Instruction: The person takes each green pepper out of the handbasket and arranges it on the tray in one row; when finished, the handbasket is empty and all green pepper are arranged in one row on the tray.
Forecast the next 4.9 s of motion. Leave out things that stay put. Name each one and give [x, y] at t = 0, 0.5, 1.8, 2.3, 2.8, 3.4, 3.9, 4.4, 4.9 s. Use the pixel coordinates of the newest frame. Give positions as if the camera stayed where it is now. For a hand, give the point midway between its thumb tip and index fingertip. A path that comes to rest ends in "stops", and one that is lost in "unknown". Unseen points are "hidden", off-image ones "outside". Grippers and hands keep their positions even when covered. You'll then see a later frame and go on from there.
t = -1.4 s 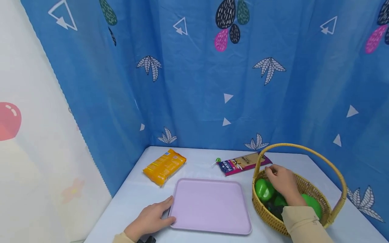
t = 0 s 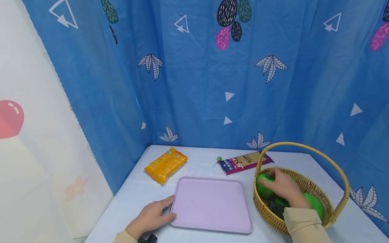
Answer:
green bell pepper: [265, 186] [265, 186] [268, 182] [204, 179] [186, 176] stops
right hand: [265, 180] [265, 186] [267, 185] [204, 183] [183, 179] [181, 180] [182, 173] [209, 162] [275, 163]

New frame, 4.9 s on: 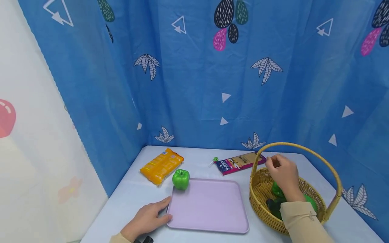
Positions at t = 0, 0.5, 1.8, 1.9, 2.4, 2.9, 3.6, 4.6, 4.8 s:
green bell pepper: [279, 189] [279, 190] [264, 187] [262, 187] [263, 184] stops
right hand: [271, 163] [275, 180] [261, 183] [261, 183] [268, 176] [269, 175] [263, 179] stops

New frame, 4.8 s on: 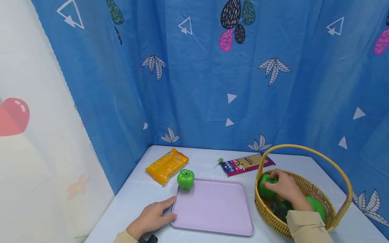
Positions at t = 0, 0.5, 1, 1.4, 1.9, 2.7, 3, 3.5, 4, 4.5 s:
green bell pepper: [267, 186] [269, 184] [256, 179] [214, 181] [204, 181] stops
right hand: [267, 183] [269, 182] [254, 179] [213, 181] [201, 182] [198, 181] [198, 181] [199, 177] [250, 173] [282, 190]

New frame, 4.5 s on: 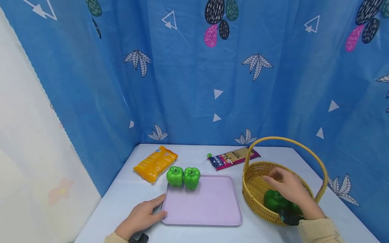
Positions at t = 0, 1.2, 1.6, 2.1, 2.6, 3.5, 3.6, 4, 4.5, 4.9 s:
dark green bell pepper: [275, 200] [274, 201] [273, 201] [271, 199] [270, 200] [273, 202] [273, 202] [273, 201] [268, 198] [267, 198]
right hand: [267, 181] [261, 196] [260, 196] [262, 183] [262, 186] [265, 190] [264, 190] [260, 193] [258, 184] [257, 187]

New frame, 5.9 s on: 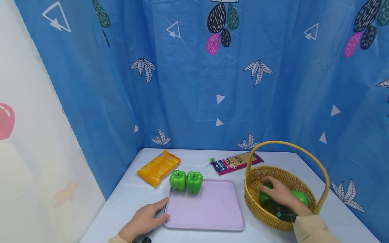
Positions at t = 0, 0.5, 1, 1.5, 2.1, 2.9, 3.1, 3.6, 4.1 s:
dark green bell pepper: [268, 196] [265, 195] [262, 190] [259, 188] [262, 188] [260, 187] [260, 187] [262, 185] [261, 178]
right hand: [261, 187] [260, 188] [261, 186] [261, 184] [266, 186] [261, 190] [260, 190] [261, 186] [262, 179]

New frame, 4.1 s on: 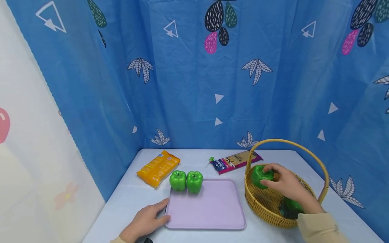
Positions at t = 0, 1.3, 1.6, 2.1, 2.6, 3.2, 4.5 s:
dark green bell pepper: [261, 177] [211, 184] stops
long green bell pepper: [294, 202] [294, 202] [294, 202] [294, 202] [285, 198] [275, 192] [270, 190]
right hand: [262, 177] [213, 183] [242, 166] [281, 183] unknown

